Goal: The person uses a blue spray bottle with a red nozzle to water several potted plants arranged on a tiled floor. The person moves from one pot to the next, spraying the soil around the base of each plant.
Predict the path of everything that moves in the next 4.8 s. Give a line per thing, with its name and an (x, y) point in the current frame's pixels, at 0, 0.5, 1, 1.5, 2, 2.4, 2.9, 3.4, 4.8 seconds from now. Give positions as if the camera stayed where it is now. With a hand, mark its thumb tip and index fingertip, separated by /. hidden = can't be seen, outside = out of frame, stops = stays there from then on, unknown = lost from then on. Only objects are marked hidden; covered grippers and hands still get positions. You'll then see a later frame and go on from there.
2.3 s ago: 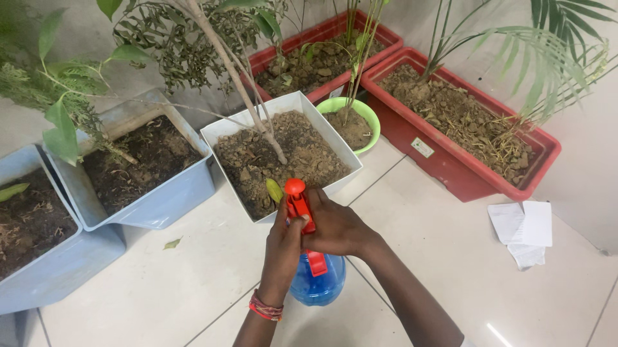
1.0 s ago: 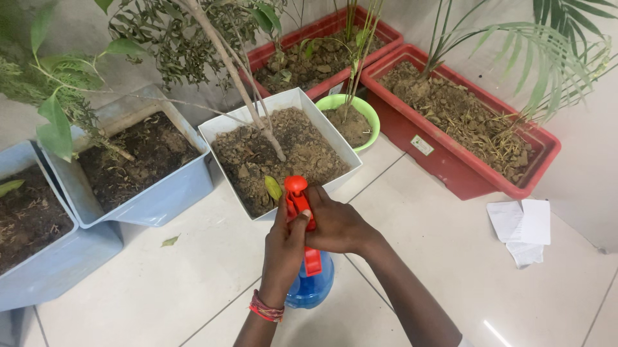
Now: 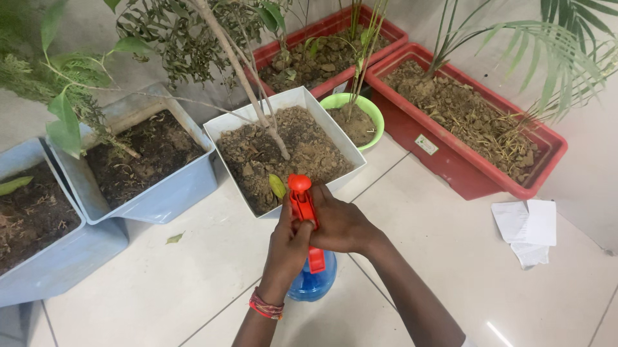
blue spray bottle with red nozzle: (310, 251) (309, 252) (310, 249) (316, 243) (395, 199) (401, 176) (404, 159) (410, 165) (430, 198)
small round green pot with plant: (352, 122) (352, 122) (352, 122) (352, 122) (352, 122) (352, 122) (355, 118) (366, 124) (377, 150)
left hand: (309, 222)/(289, 190) (309, 223)/(290, 188) (310, 224)/(288, 190) (318, 224)/(300, 190) (409, 181)/(387, 162) (384, 172)/(373, 144) (375, 154)/(377, 142) (375, 158)/(379, 146) (378, 184)/(346, 175)
right hand: (301, 237)/(307, 191) (301, 236)/(307, 190) (299, 233)/(307, 190) (314, 241)/(315, 185) (405, 187)/(409, 162) (415, 144)/(401, 139) (404, 136)/(396, 126) (410, 149)/(402, 135) (434, 174)/(420, 161)

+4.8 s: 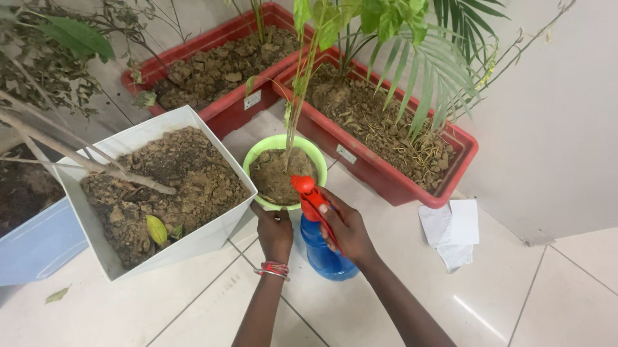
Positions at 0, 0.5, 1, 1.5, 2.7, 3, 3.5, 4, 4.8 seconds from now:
blue spray bottle with red nozzle: (323, 232) (332, 232) (323, 229) (307, 234) (297, 236) (293, 237) (298, 235) (296, 236) (293, 236)
left hand: (285, 211)/(252, 203) (308, 198)/(317, 205) (258, 216)/(245, 196) (246, 206)/(243, 192) (263, 205)/(255, 183) (272, 202)/(272, 193) (286, 203)/(283, 191) (293, 227)/(281, 194) (288, 229)/(274, 194)
right hand: (323, 207)/(315, 189) (340, 192)/(329, 182) (323, 194)/(314, 182) (304, 199)/(302, 185) (303, 200)/(302, 177) (295, 205)/(297, 182) (306, 195)/(302, 179) (303, 206)/(298, 183) (290, 204)/(291, 184)

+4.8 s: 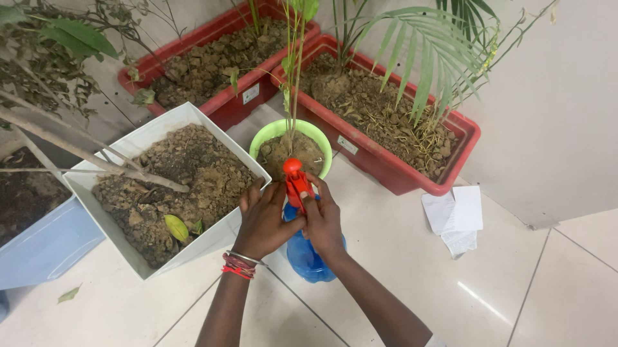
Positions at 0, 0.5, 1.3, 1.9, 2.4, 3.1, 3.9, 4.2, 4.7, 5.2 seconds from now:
blue spray bottle with red nozzle: (308, 227) (307, 228) (307, 229) (307, 227) (308, 227) (326, 226) (388, 208) (390, 207) (389, 204) (411, 210)
left hand: (303, 220)/(287, 185) (307, 220)/(287, 184) (308, 220)/(286, 184) (307, 219)/(287, 182) (305, 215)/(283, 185) (331, 231)/(309, 198) (412, 195)/(403, 154) (411, 194)/(403, 153) (409, 200)/(405, 155) (423, 208)/(417, 163)
right hand: (306, 195)/(304, 175) (311, 193)/(305, 174) (312, 195)/(307, 175) (309, 192)/(305, 175) (305, 190)/(303, 175) (334, 199)/(330, 180) (425, 179)/(419, 166) (422, 181)/(420, 160) (424, 184)/(421, 168) (433, 190)/(438, 172)

